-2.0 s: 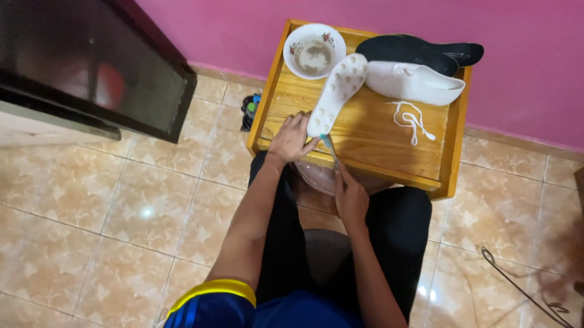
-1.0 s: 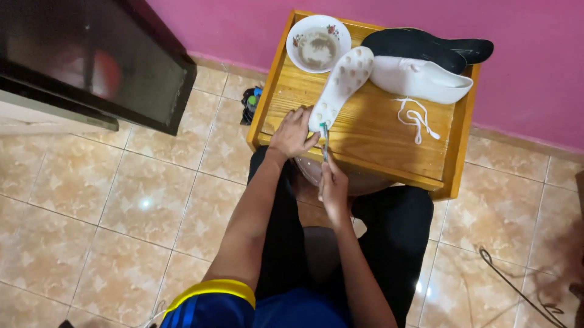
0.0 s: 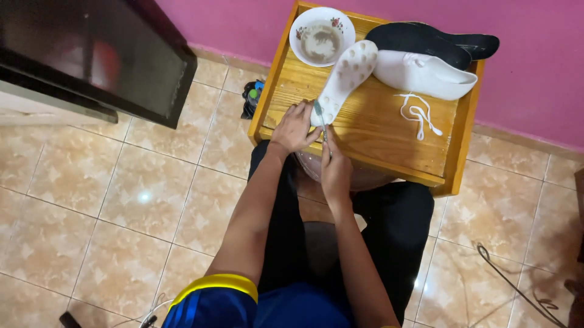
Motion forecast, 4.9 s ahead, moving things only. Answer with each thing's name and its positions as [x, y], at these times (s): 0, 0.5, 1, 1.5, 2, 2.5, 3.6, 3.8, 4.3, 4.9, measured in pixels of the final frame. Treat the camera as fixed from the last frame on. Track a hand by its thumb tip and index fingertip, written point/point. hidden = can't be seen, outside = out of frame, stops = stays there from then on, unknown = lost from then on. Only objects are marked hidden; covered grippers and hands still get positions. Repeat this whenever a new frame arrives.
teal toothbrush: [323, 123] [330, 133] [331, 128] [331, 127] [333, 134] [333, 122] [333, 127] [330, 133] stops
right hand: [324, 141]/[326, 121] [330, 158]/[332, 144] [331, 151]/[333, 138] [332, 148]/[334, 134] [334, 155]/[336, 142] [333, 139]/[334, 119] [333, 148]/[334, 135] [331, 155]/[331, 140] [328, 150]/[331, 129] [329, 148]/[329, 131]

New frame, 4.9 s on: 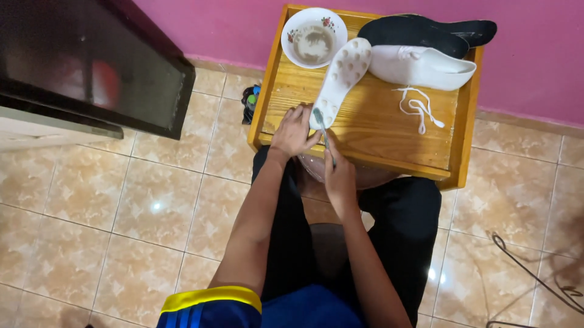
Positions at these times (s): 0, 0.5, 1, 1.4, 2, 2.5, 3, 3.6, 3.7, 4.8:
right hand: [326, 149]/[326, 132] [326, 155]/[328, 133] [328, 146]/[330, 134] [328, 151]/[330, 138] [326, 153]/[328, 143] [335, 156]/[338, 146] [337, 150]/[339, 141] [331, 152]/[334, 140] [332, 158]/[335, 145] [327, 151]/[327, 132]

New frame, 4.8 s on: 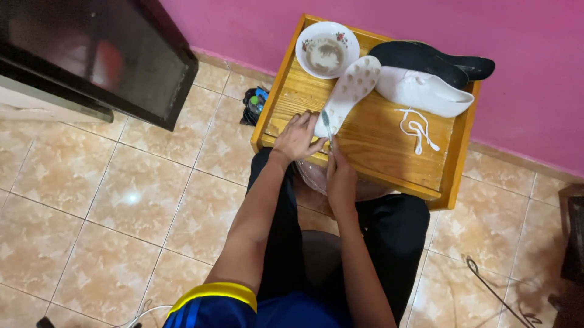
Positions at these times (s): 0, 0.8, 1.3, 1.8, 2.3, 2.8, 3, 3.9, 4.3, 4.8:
teal toothbrush: [329, 133] [337, 144] [340, 129] [342, 128] [345, 138] [347, 133] [348, 135] [343, 134] [343, 129] [345, 127]
right hand: [331, 156]/[332, 137] [338, 166]/[340, 156] [338, 154]/[342, 134] [342, 150]/[345, 131] [343, 162]/[346, 146] [344, 155]/[346, 141] [345, 153]/[349, 140] [342, 152]/[343, 139] [340, 152]/[343, 135] [344, 146]/[348, 127]

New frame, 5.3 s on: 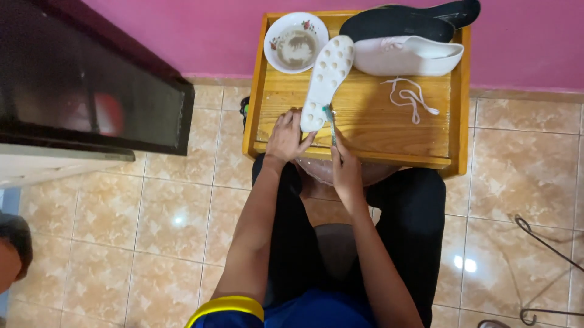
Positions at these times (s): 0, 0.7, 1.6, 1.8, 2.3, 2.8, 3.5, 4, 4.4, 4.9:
teal toothbrush: [332, 128] [332, 124] [330, 132] [328, 121] [324, 135] [319, 142] [317, 136] [319, 139] [320, 138] [324, 142]
right hand: [333, 148]/[336, 131] [332, 144]/[333, 130] [329, 153]/[331, 138] [327, 141]/[330, 123] [323, 157]/[324, 142] [322, 164]/[323, 146] [326, 157]/[322, 137] [327, 162]/[323, 142] [330, 159]/[328, 146] [336, 162]/[332, 144]

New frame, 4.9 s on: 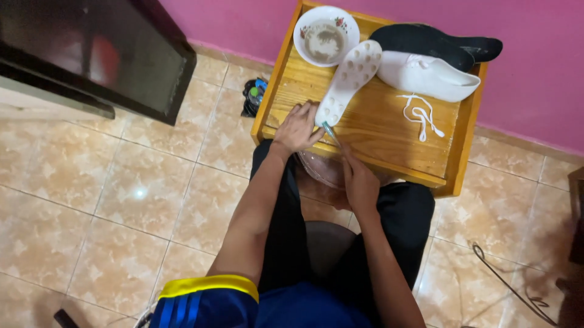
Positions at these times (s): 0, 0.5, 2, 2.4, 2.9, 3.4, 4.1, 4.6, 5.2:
teal toothbrush: [336, 140] [331, 132] [328, 138] [331, 137] [342, 137] [344, 130] [346, 135] [343, 130] [337, 125]
right hand: [344, 162]/[342, 143] [338, 154]/[337, 138] [335, 161]/[336, 149] [333, 160]/[333, 143] [350, 157]/[347, 145] [349, 149]/[348, 142] [354, 157]/[349, 146] [347, 154]/[346, 148] [331, 156]/[342, 130]

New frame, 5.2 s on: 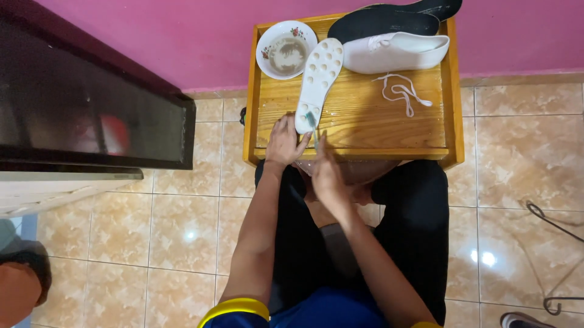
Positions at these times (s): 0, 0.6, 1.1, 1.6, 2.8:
teal toothbrush: [316, 134] [315, 126] [315, 145] [306, 125] [318, 126]
right hand: [318, 166]/[322, 138] [315, 150]/[320, 133] [323, 168]/[318, 153] [303, 163]/[314, 131] [323, 147]/[324, 129]

